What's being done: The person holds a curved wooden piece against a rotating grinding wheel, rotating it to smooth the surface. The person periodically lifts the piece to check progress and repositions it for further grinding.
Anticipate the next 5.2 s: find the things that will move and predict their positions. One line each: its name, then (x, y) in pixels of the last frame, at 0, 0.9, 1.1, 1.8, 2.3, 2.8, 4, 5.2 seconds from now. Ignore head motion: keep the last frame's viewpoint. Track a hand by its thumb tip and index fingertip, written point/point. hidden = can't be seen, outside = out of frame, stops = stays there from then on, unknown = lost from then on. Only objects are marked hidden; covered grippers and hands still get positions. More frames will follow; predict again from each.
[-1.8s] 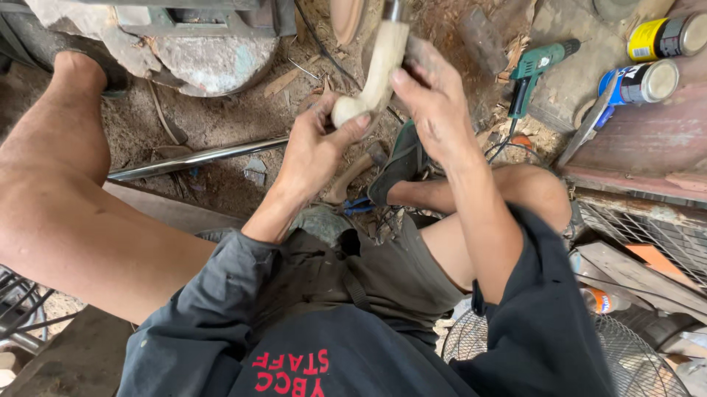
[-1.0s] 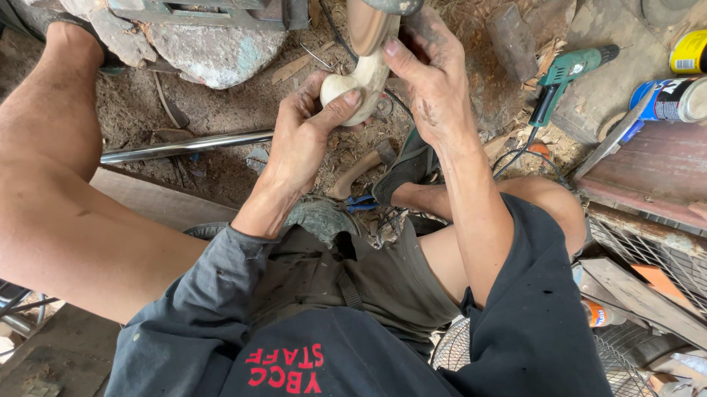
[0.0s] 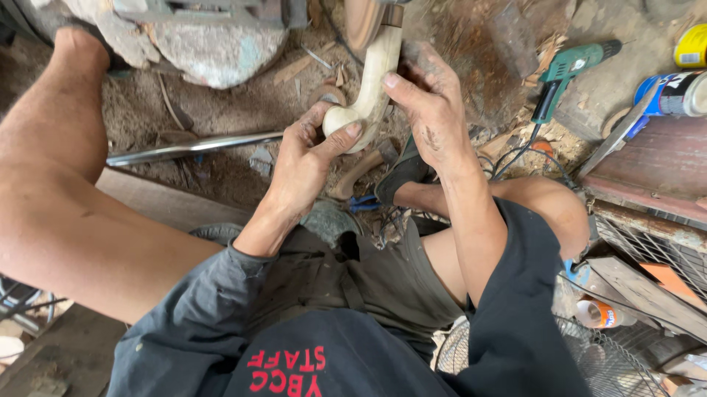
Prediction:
curved pale wooden handle with metal ferrule: (373, 86) (287, 166) (45, 96) outside (45, 98) (92, 156) (41, 51) (80, 60)
left hand: (356, 126)/(358, 117) (270, 192)/(274, 181) (76, 115)/(80, 103) (83, 35)/(79, 30) (67, 119)/(37, 120) (7, 136)/(27, 118) (19, 43)/(69, 40) (42, 35)/(73, 29)
right hand: (388, 84)/(387, 47) (330, 135)/(331, 113) (282, 49)/(324, 27) outside outside (141, 188)/(153, 164) (75, 86)/(59, 95) (66, 59)/(52, 75)

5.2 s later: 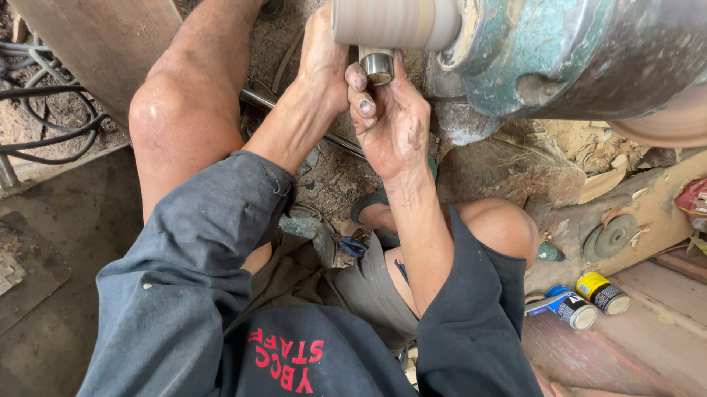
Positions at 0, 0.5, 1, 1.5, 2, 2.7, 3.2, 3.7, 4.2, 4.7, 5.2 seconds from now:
curved pale wooden handle with metal ferrule: (374, 51) (364, 50) (352, 48) (345, 54) (373, 66) (390, 61) (387, 63) (385, 62) (383, 67) (383, 65) (375, 40)
left hand: outside/(367, 13) outside/(356, 12) outside/(348, 11) outside/(333, 7) (350, 22)/(375, 30) (350, 16)/(378, 21) (349, 16)/(372, 25) (354, 25)/(377, 31) (352, 13)/(366, 24) (363, 21)/(382, 24) (350, 8)/(367, 16)
right hand: (398, 63)/(375, 61) (381, 61)/(362, 49) (373, 61)/(350, 49) (359, 55)/(337, 48) (401, 83)/(368, 80) (420, 72)/(394, 76) (411, 61)/(388, 59) (411, 77)/(383, 78) (408, 65)/(384, 64) (412, 78)/(383, 72) (399, 67)/(376, 65)

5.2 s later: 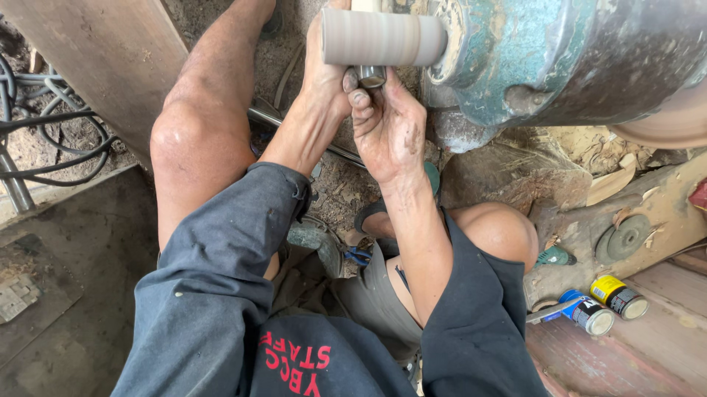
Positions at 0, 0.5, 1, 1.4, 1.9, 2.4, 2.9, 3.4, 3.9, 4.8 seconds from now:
curved pale wooden handle with metal ferrule: (369, 39) (370, 56) (364, 51) (359, 1) (352, 14) outside outside (347, 10) outside (354, 55)
left hand: (343, 6)/(361, 14) (346, 18)/(369, 27) outside/(360, 15) outside/(366, 1) outside/(364, 12) outside outside outside/(365, 11) outside (321, 4)/(377, 29)
right hand: (394, 67)/(370, 65) (395, 73)/(366, 69) (391, 66)/(362, 64) (385, 66)/(361, 58) (387, 74)/(354, 75) (380, 62)/(355, 55) (380, 60)/(357, 58) (381, 74)/(355, 71) (380, 62)/(355, 58) (384, 87)/(355, 81)

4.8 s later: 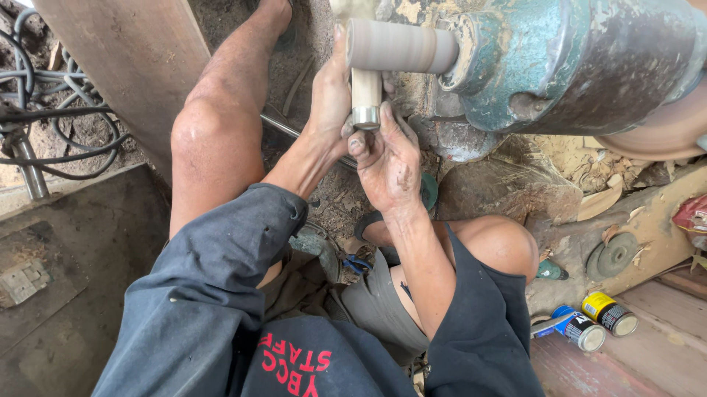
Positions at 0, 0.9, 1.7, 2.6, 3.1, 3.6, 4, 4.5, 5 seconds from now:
curved pale wooden handle with metal ferrule: (365, 73) (365, 74) (372, 75) (368, 88) (371, 39) (371, 47) (368, 64) (368, 85) (368, 37)
left hand: (337, 26)/(386, 50) (339, 26)/(385, 50) (342, 23)/(387, 46) (345, 42)/(376, 37) (346, 24)/(374, 27) (345, 28)/(373, 22) (344, 41)/(370, 41) (342, 43)/(367, 38) (345, 17)/(370, 20)
right hand: (392, 102)/(364, 96) (389, 106)/(364, 98) (395, 104)/(368, 99) (390, 122)/(361, 114) (393, 107)/(369, 99) (395, 102)/(364, 99) (393, 115)/(362, 107) (396, 111)/(361, 105) (396, 93)/(368, 85)

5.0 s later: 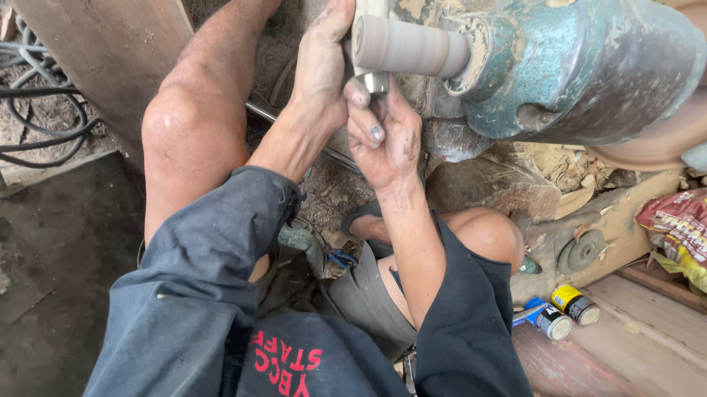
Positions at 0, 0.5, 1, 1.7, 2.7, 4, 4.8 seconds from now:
curved pale wooden handle with metal ferrule: (368, 20) (359, 20) (365, 23) (362, 44) (354, 30) (354, 27) (351, 25)
left hand: outside/(368, 3) outside/(372, 7) (347, 1)/(365, 19) (344, 10)/(375, 21) (337, 5)/(361, 17) (337, 1)/(356, 11) outside/(355, 13)
right hand: (395, 77)/(367, 69) (391, 66)/(362, 71) (393, 65)/(367, 65) (395, 84)/(368, 76) (384, 79)/(354, 57) (389, 69)/(361, 74) (389, 67)/(359, 70)

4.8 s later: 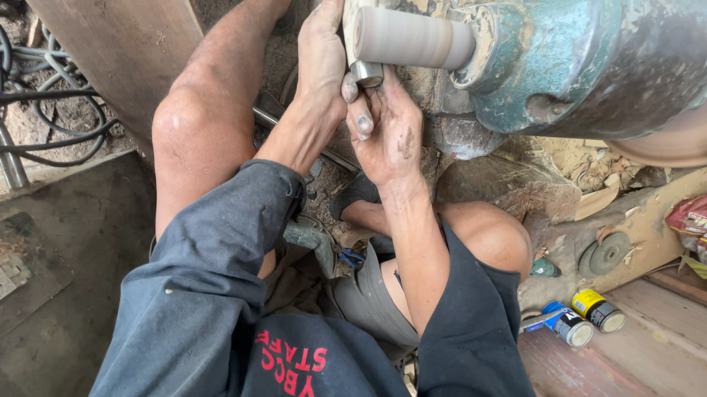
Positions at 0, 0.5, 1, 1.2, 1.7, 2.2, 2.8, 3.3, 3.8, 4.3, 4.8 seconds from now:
curved pale wooden handle with metal ferrule: (355, 22) (352, 22) (357, 63) (357, 67) (361, 69) (355, 51) (357, 76) (326, 44) (360, 74) (366, 23) (365, 69)
left hand: outside/(360, 11) outside/(365, 11) (330, 14)/(371, 35) (329, 21)/(371, 45) (333, 33)/(367, 39) (329, 11)/(368, 29) (329, 50)/(368, 66) (293, 22)/(322, 34) (331, 21)/(372, 44) outside/(363, 9) (335, 18)/(374, 34)
right hand: (393, 65)/(362, 69) (391, 62)/(359, 61) (391, 93)/(355, 98) (390, 102)/(354, 105) (394, 100)/(356, 99) (392, 86)/(358, 82) (392, 118)/(357, 112) (365, 89)/(329, 87) (391, 101)/(358, 95) (400, 61)/(372, 66) (399, 99)/(362, 93)

